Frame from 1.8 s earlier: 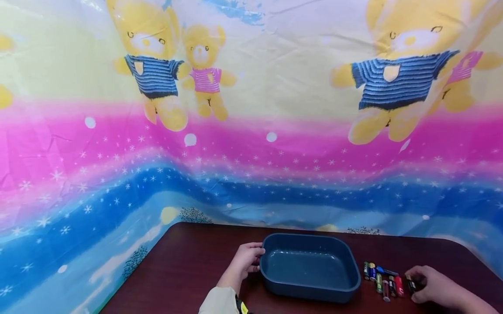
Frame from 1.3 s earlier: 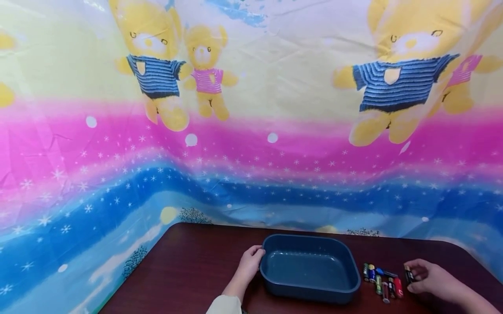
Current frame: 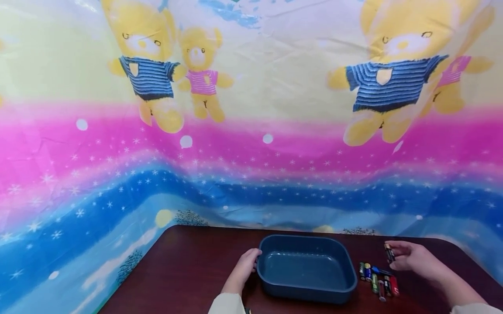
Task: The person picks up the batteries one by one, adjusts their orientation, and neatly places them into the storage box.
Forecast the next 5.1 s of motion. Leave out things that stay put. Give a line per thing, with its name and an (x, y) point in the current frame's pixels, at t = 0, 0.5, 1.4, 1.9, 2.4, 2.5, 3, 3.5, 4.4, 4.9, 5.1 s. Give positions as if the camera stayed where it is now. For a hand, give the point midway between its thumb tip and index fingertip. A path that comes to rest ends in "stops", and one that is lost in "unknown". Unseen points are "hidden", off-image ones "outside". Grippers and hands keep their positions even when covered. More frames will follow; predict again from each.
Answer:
black and gold battery: (390, 254) (381, 249) (364, 241) (352, 237) (343, 232) (341, 231) (335, 231) (329, 229) (316, 226) (307, 229) (305, 229)

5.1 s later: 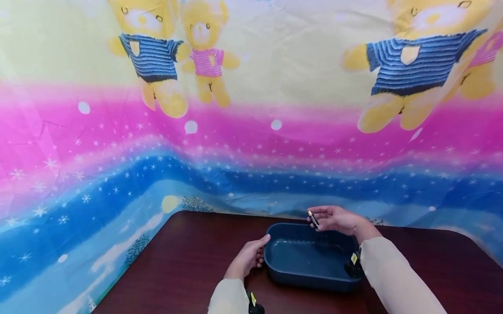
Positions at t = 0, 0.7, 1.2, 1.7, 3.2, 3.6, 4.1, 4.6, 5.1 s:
black and gold battery: (314, 220) (299, 236) (290, 245) (279, 252) stops
right hand: (316, 218) (301, 234) (292, 247) (280, 252) (279, 250) (287, 240) (305, 232) (330, 228) (355, 230)

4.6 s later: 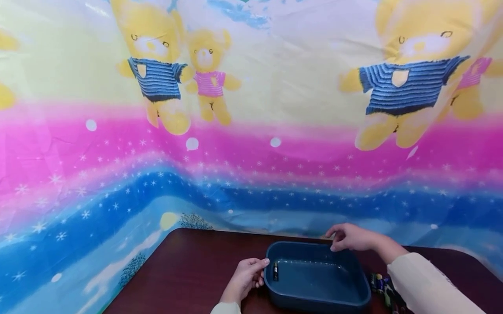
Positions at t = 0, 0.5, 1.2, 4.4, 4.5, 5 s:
red battery: (406, 295) (406, 295) (406, 295) (399, 262) (396, 260) (389, 257)
right hand: (330, 245) (355, 247) (399, 269) (399, 263) (396, 264) (391, 261)

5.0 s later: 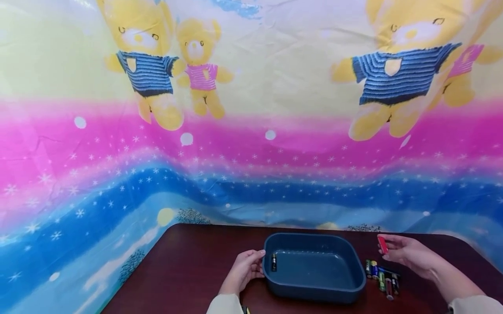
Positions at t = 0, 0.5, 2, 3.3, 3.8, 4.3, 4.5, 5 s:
red battery: (383, 245) (372, 242) (340, 232) (314, 232) (304, 243) (294, 251) (291, 253) (281, 260)
right hand: (385, 249) (376, 245) (342, 233) (316, 232) (309, 245) (297, 252) (292, 255) (283, 262)

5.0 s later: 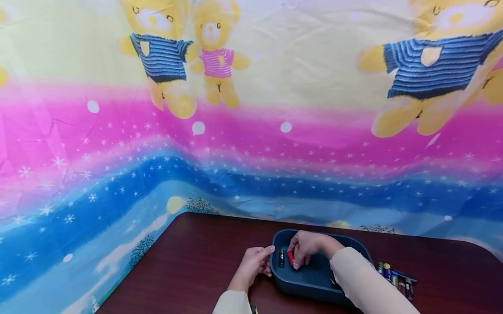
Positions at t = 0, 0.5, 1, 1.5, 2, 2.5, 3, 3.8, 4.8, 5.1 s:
right hand: (292, 260) (289, 260) (289, 258) (288, 257) (286, 256) (288, 253) (302, 236) (366, 235) (410, 275) (405, 274)

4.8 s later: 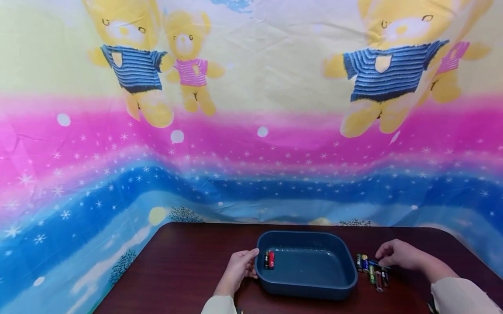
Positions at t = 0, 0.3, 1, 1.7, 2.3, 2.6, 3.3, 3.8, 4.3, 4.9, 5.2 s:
blue battery: (375, 263) (374, 262) (384, 256) (388, 261) (385, 257) (381, 250) (372, 238) (367, 236) (363, 234) (360, 236) (358, 235)
right hand: (382, 262) (378, 262) (387, 255) (390, 264) (389, 261) (385, 252) (374, 240) (370, 239) (365, 237) stops

